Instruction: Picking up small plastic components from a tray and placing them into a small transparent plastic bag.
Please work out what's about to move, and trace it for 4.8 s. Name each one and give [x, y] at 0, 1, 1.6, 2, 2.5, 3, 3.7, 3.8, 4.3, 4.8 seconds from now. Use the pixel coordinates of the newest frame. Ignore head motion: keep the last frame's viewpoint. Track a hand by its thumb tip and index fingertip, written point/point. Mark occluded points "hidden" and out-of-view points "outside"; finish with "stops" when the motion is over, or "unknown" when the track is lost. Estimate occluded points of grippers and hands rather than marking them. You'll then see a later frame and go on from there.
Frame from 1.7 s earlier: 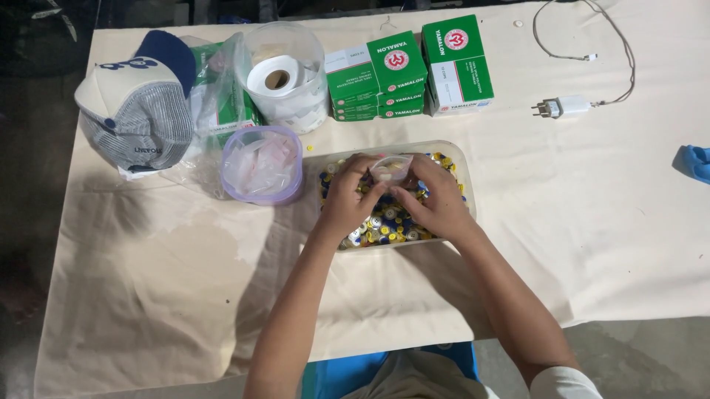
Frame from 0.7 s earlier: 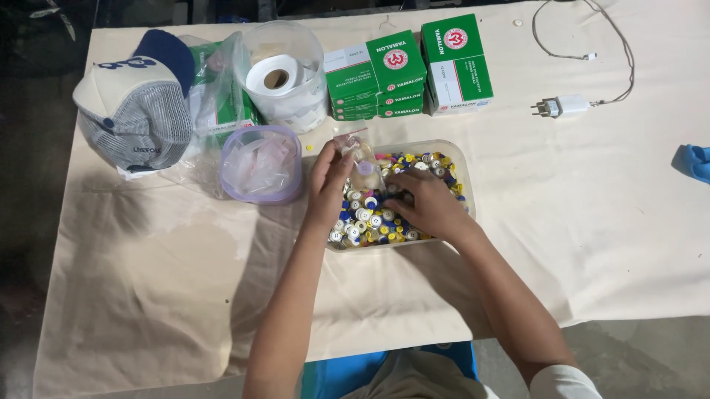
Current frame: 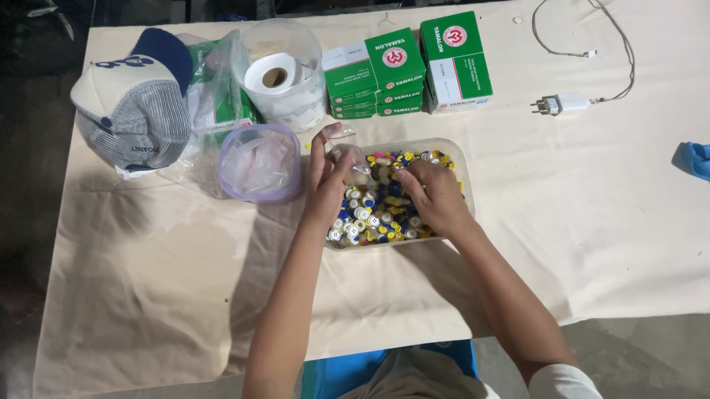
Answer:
small clear zip bag with cream buttons: [348, 156] [370, 172] [388, 183] [374, 173] [376, 170] [386, 166] [396, 164] [392, 168] [387, 168] [391, 172]
left hand: [347, 152]/[338, 128] [388, 178]/[380, 152] [394, 200]/[392, 165] [387, 182]/[379, 161] [390, 186]/[377, 151] [386, 188]/[383, 167] [390, 184]/[381, 160] [392, 185]/[380, 163] [377, 178]/[383, 155] [379, 179]/[388, 147]
right hand: [399, 174]/[410, 183] [414, 167]/[412, 160] [410, 177]/[400, 160] [407, 179]/[401, 152] [396, 191]/[402, 175] [398, 186]/[406, 183] [401, 181]/[406, 163] [403, 184]/[405, 163] [395, 184]/[399, 160] [404, 182]/[405, 163]

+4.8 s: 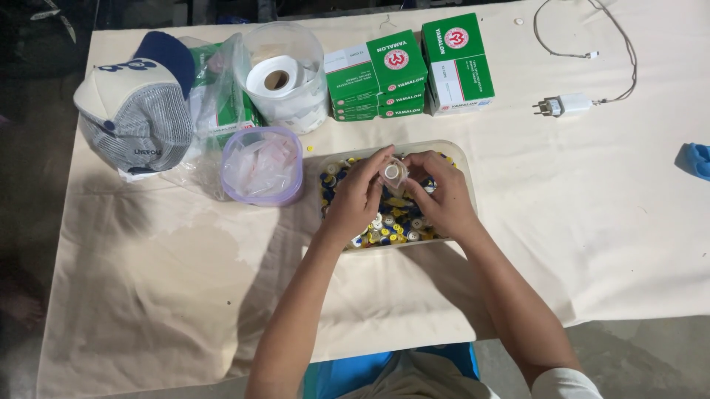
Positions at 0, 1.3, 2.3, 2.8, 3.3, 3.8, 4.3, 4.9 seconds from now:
small clear zip bag with cream buttons: [393, 173] [383, 176] [396, 174] [403, 181] [403, 174] [417, 120] [347, 119] [345, 116]
left hand: [380, 179]/[389, 147] [389, 185]/[369, 147] [394, 185]/[384, 176] [398, 192]/[392, 178] [398, 191]/[389, 165] [403, 200]/[391, 182] [397, 200]/[391, 182] [397, 201]/[391, 184]
right hand: [406, 183]/[406, 164] [395, 203]/[390, 165] [401, 187]/[400, 173] [415, 174]/[411, 172] [408, 179]/[405, 165] [427, 123]/[429, 116] [357, 114]/[361, 117] [363, 104]/[359, 109]

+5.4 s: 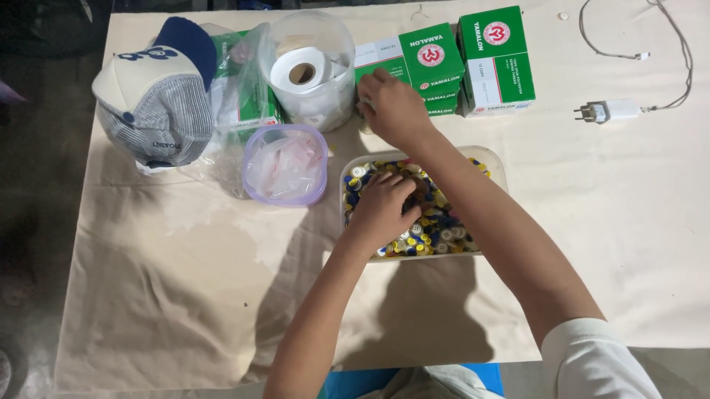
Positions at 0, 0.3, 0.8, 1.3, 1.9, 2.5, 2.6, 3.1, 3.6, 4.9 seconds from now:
small empty clear zip bag: hidden hidden hidden hidden hidden [275, 157] [291, 153] [412, 207] [410, 215] [419, 214]
left hand: [417, 208]/[414, 193] [421, 210]/[422, 187] [415, 214]/[416, 184] [415, 207]/[418, 190] [368, 157]/[365, 155] [254, 150]/[247, 136] [282, 150]/[272, 142] [413, 194]/[412, 169] [416, 200]/[413, 179] [412, 192]/[410, 178]
right hand: [363, 108]/[369, 98] [344, 147]/[330, 145] [346, 153]/[340, 147] [365, 139]/[361, 136] [437, 186]/[434, 179] [446, 172]/[444, 166] [444, 175]/[443, 163] [432, 197]/[429, 188] [430, 197]/[428, 196] [441, 191]/[441, 190]

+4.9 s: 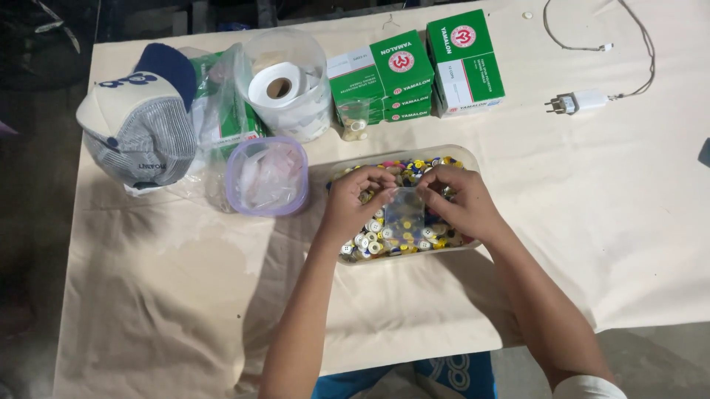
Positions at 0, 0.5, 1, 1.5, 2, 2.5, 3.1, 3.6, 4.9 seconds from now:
small empty clear zip bag: [404, 214] [404, 211] [401, 211] [399, 213] [399, 211] [400, 209] [405, 202] [399, 193] [400, 197]
left hand: [395, 192]/[392, 179] [391, 192]/[389, 181] [389, 190]/[386, 178] [389, 189]/[385, 181] [389, 188]/[386, 179] [390, 190]/[387, 180] [389, 190]/[387, 184] [381, 177]/[380, 179] [416, 217]/[408, 175]

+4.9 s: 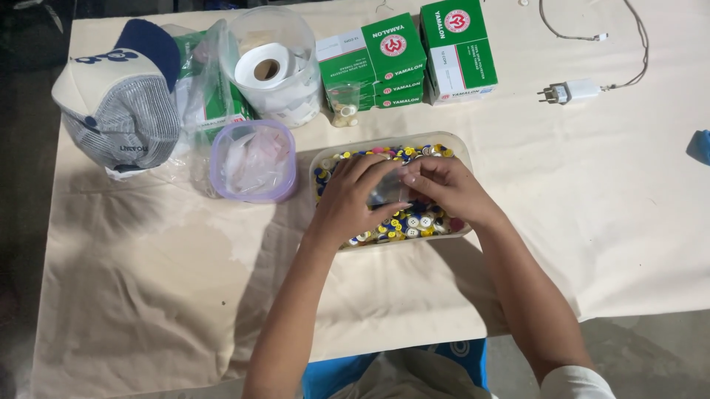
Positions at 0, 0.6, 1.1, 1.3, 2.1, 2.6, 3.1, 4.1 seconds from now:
left hand: [404, 206]/[397, 163] [408, 201]/[382, 173] [399, 195]/[387, 187] [394, 188]/[385, 184] [400, 193]/[386, 177] [407, 204]/[393, 153] [384, 180]/[383, 176] [397, 209]/[394, 167]
right hand: [408, 180]/[402, 182] [413, 175]/[412, 180] [399, 208]/[399, 201] [403, 194]/[400, 192] [412, 184]/[411, 186] [411, 183]/[409, 176] [417, 171]/[411, 170] [402, 200]/[389, 190]

